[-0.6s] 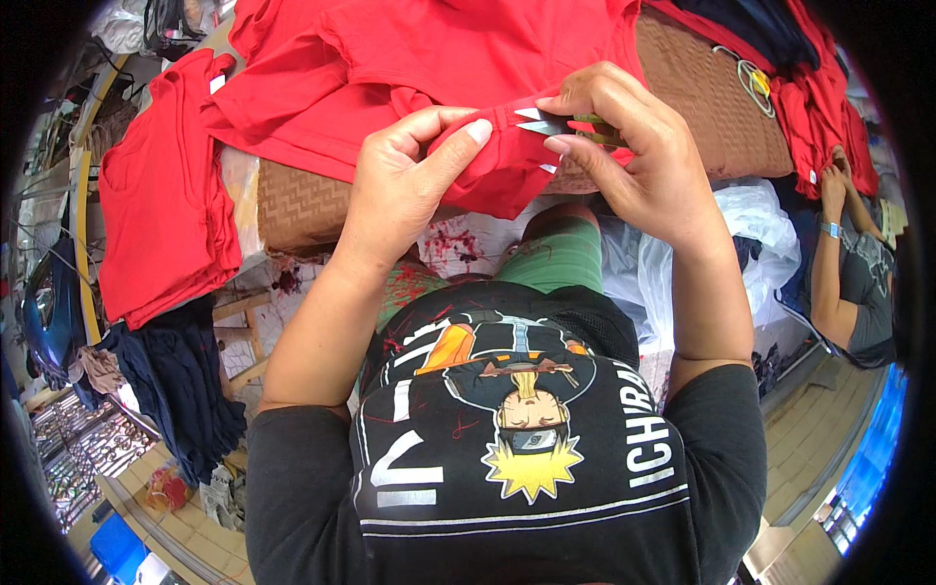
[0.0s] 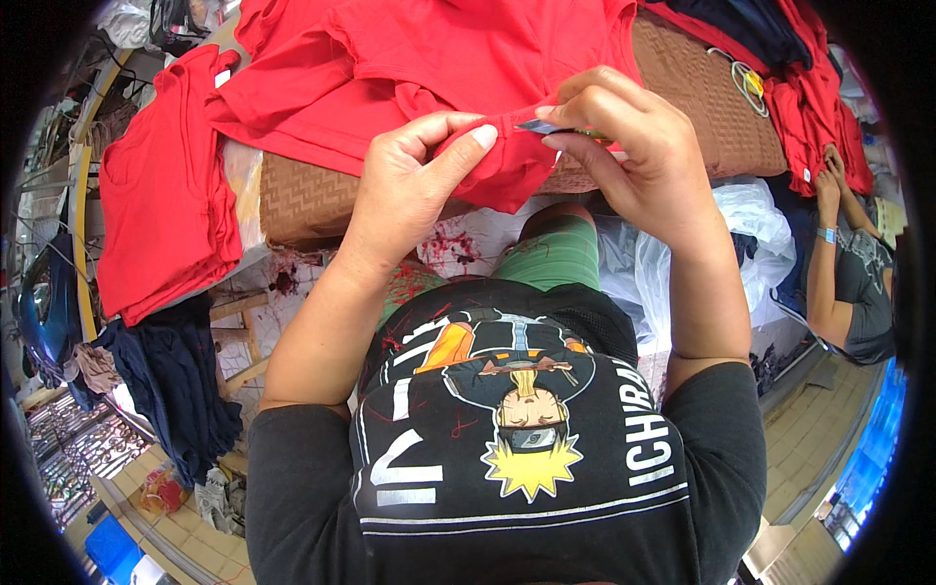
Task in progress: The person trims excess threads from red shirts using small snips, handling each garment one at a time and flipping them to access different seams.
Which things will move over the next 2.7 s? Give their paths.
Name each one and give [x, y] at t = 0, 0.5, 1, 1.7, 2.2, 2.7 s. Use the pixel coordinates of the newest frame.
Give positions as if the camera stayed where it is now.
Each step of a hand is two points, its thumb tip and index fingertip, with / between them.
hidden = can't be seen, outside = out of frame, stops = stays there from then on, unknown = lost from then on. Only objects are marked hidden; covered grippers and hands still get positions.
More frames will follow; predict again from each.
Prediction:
red shirt: [439, 85] [439, 96] [453, 98] [441, 81] [480, 92] [461, 96]
small thread snips: [563, 130] [602, 123] [635, 119] [663, 131] [757, 89] [590, 112]
left hand: [486, 134]/[496, 126] [484, 132]/[485, 117] [534, 242]/[536, 233] [358, 63]/[366, 42] [383, 66]/[387, 55] [502, 136]/[512, 111]
right hand: [561, 139]/[562, 114] [594, 163]/[577, 156] [579, 109]/[567, 102] [629, 123]/[635, 131] [715, 69]/[709, 58] [567, 115]/[557, 101]

